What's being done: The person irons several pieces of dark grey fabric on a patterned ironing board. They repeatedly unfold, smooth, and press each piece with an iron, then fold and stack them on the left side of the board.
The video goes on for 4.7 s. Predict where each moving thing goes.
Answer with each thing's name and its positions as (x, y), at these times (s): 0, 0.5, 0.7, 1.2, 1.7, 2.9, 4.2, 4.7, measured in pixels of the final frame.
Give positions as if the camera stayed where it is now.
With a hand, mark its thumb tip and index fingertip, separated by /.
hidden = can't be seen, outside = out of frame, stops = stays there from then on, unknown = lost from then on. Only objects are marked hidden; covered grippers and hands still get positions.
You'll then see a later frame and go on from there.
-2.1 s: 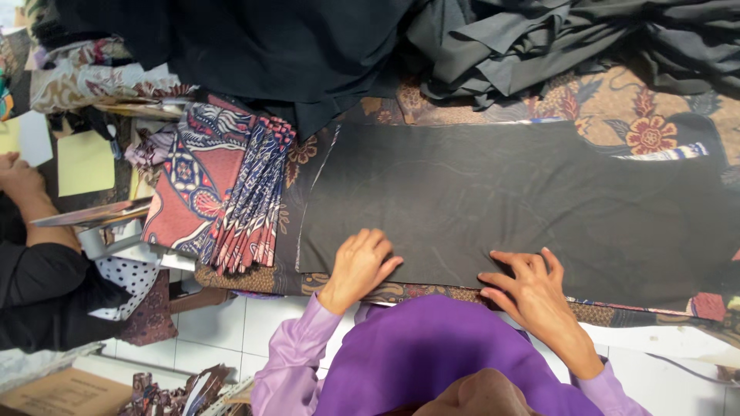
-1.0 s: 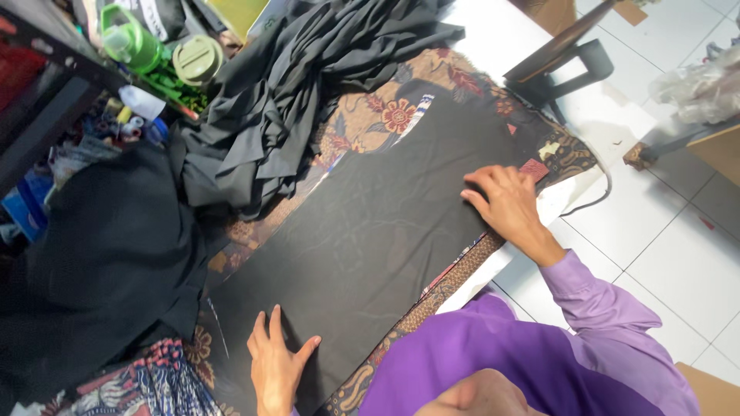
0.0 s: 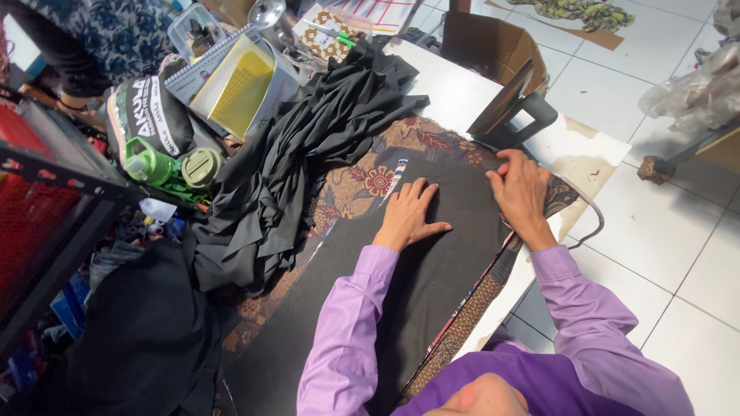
clothes iron with grey handle: (512, 112) (512, 112) (512, 112) (516, 102) (456, 166) (473, 216) (446, 170) (448, 177)
dark grey fabric piece: (376, 283) (373, 267) (356, 289) stops
left hand: (450, 230)/(433, 185) (445, 249)/(431, 201) (440, 256)/(425, 211) (384, 343)/(365, 304) (331, 411)/(290, 377) (320, 410)/(281, 377) (314, 414)/(277, 386) (436, 279)/(432, 267)
right hand: (489, 175)/(499, 158) (478, 229)/(482, 211) (523, 220)/(536, 202) (514, 132)/(538, 112) (423, 169)/(448, 147) (439, 220)/(474, 208) (410, 183)/(430, 160) (427, 175)/(446, 153)

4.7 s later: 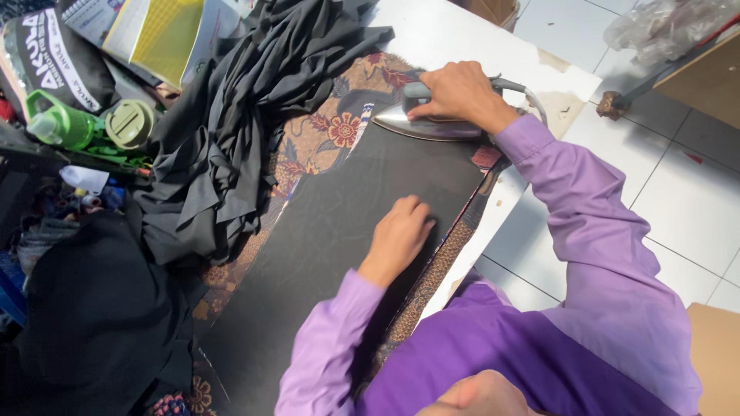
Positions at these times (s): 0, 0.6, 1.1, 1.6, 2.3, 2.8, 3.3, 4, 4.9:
clothes iron with grey handle: (428, 118) (479, 31) (489, 34) stops
dark grey fabric piece: (341, 248) (341, 248) (352, 228) (346, 232) (332, 352) outside outside outside outside
pink and navy batik panel: (486, 156) (486, 156) (489, 153) (444, 133) (314, 241) (316, 323) (314, 333) (302, 361) outside
left hand: (429, 225)/(424, 213) (487, 161)/(483, 158) (485, 154)/(477, 156) (439, 126)/(435, 123) (264, 288)/(241, 284) outside (393, 362)/(330, 352) (339, 414)/(355, 413) outside
right hand: (410, 114)/(429, 87) (498, 26)/(496, 27) (512, 84)/(537, 64) (465, 148)/(462, 139) (459, 126)/(438, 108) (365, 219)/(354, 201) (322, 307)/(308, 298) (277, 347)/(261, 362) outside

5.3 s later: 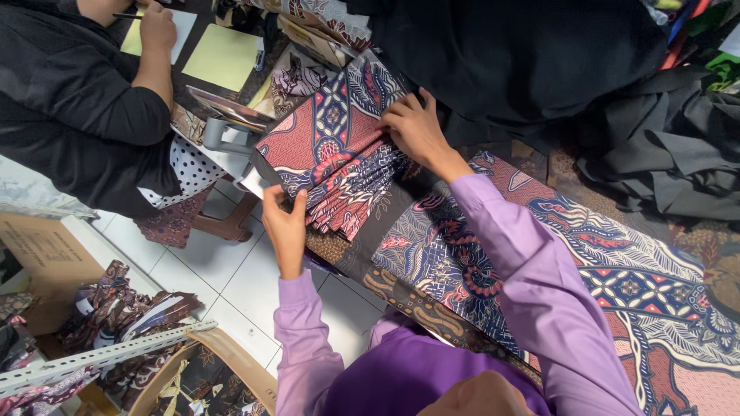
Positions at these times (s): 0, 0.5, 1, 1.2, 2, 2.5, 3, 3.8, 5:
dark grey fabric piece: (264, 165) (259, 160) (274, 153) (285, 136) stops
pink and navy batik panel: (330, 133) (324, 122) (351, 126) (380, 119) stops
left hand: (304, 189)/(284, 182) (343, 177)/(325, 159) (360, 188)/(342, 163) (411, 188)/(401, 159) (532, 208)/(554, 180) (492, 198)/(501, 162) (492, 243)/(508, 205) (555, 204)/(566, 184) (622, 240)/(626, 236)
right hand: (392, 130)/(379, 125) (391, 109)/(380, 108) (434, 140)/(421, 125) (493, 159)/(493, 130) (704, 349)/outside outside (646, 373)/(687, 373) (735, 302)/outside outside

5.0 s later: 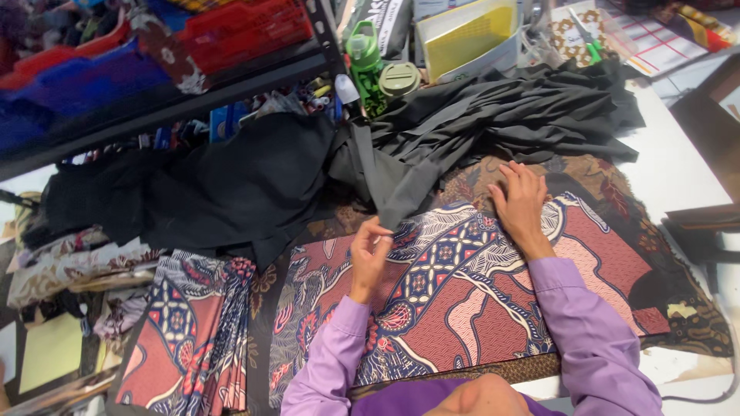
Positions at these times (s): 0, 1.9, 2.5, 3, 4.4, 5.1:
dark grey fabric piece: (393, 179) (397, 164) (434, 262) (440, 282) (443, 308) (440, 307)
left hand: (388, 237)/(387, 233) (185, 211)/(189, 190) (274, 348)/(278, 334) (308, 369)/(313, 354) (365, 321)/(354, 287) (339, 286)/(334, 264)
right hand: (488, 190)/(500, 168) (661, 128)/(667, 116) (636, 274)/(622, 250) (619, 294)/(631, 282) (561, 246)/(567, 227) (439, 253)/(436, 231)

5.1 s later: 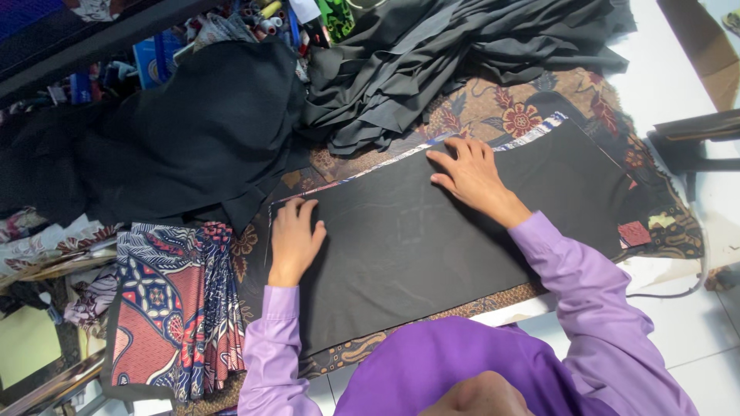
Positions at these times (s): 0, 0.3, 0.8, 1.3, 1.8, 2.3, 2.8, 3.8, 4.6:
dark grey fabric piece: (434, 237) (441, 236) (438, 227) (438, 223) (444, 221) (440, 215) (442, 217) (442, 216) (436, 219)
left hand: (323, 224)/(316, 201) (344, 223)/(338, 196) (353, 247)/(343, 207) stops
right hand: (432, 181)/(428, 157) (421, 191)/(415, 167) (501, 203)/(505, 178) (566, 202)/(577, 186) (576, 200)/(587, 181) (555, 199)/(574, 177) (637, 203)/(656, 208) (628, 199)/(647, 183) (708, 180)/outside

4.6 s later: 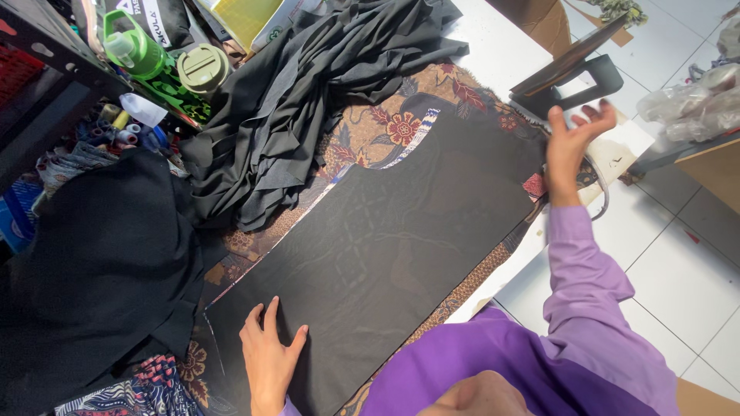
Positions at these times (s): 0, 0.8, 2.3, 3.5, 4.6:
clothes iron with grey handle: (567, 76) (480, 141) (465, 154) (498, 163) (572, 78)
left hand: (305, 329)/(274, 299) (305, 332)/(274, 301) (304, 330)/(274, 301) (464, 247)/(464, 234) (550, 193)/(540, 194)
right hand: (549, 113)/(590, 97) (460, 132)/(488, 114) (447, 158)/(473, 137) (484, 168)/(508, 146) (573, 94)/(585, 80)

